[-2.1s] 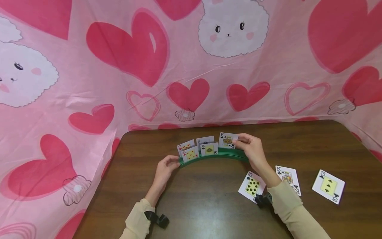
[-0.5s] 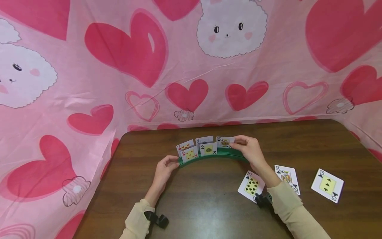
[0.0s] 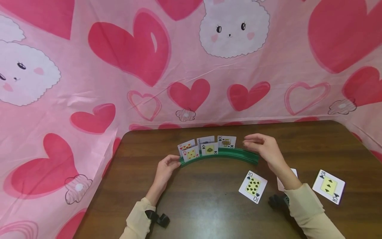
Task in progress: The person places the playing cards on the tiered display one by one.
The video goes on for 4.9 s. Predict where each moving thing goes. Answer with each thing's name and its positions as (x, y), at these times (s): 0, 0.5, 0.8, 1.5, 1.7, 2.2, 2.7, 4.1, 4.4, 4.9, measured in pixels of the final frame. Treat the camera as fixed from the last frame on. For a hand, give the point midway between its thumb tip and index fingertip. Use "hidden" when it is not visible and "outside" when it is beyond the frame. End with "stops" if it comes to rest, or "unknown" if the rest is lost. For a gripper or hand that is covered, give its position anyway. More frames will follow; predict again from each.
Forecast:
ten of spades playing card: (253, 187) (253, 187) (253, 187) (253, 188) (251, 179) (252, 157) (254, 153) (261, 145) (262, 144) (264, 140)
right hand: (246, 141) (253, 164) (252, 174) (255, 183) (252, 175) (254, 153) (258, 146) (269, 141) (270, 139) (268, 132)

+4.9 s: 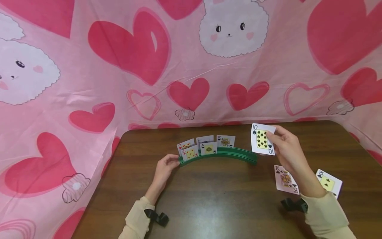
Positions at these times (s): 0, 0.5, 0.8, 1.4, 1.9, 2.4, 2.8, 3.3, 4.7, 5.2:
ten of spades playing card: (263, 139) (259, 134) (256, 130) (259, 128) (257, 130) (254, 133) (248, 136) (243, 139) (230, 148) (229, 148)
right hand: (267, 131) (263, 126) (260, 124) (261, 123) (259, 123) (257, 126) (251, 130) (245, 134) (234, 145) (233, 146)

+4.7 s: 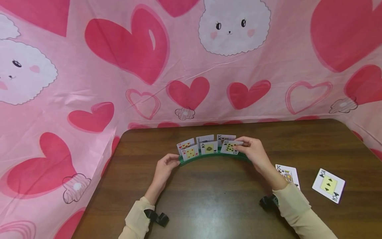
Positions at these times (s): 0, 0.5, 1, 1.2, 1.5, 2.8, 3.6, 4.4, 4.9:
right hand: (234, 145) (234, 146) (232, 146) (232, 147) (233, 147) (232, 148) (230, 150) (243, 139) (258, 134)

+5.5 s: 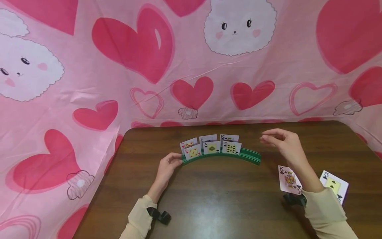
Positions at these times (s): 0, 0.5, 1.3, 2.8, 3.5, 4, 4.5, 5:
king of clubs playing card: (290, 179) (290, 179) (290, 179) (285, 174) (284, 175) (291, 161) (292, 157) (295, 154)
right hand: (265, 135) (285, 146) (288, 166) (290, 174) (289, 174) (295, 160) (300, 154) (299, 151)

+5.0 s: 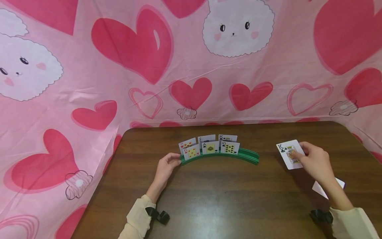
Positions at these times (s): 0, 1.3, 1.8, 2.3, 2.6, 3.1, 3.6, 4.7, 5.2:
king of clubs playing card: (292, 154) (287, 144) (281, 140) (269, 140) (261, 141) (253, 143) (252, 143) (249, 145) (249, 145)
right hand: (296, 151) (292, 139) (285, 135) (273, 136) (265, 137) (258, 140) (256, 141) (252, 144) (252, 144)

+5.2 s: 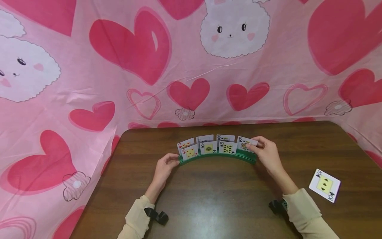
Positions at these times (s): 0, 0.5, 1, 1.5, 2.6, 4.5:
right hand: (249, 143) (249, 144) (249, 144) (260, 140) (311, 142) unknown

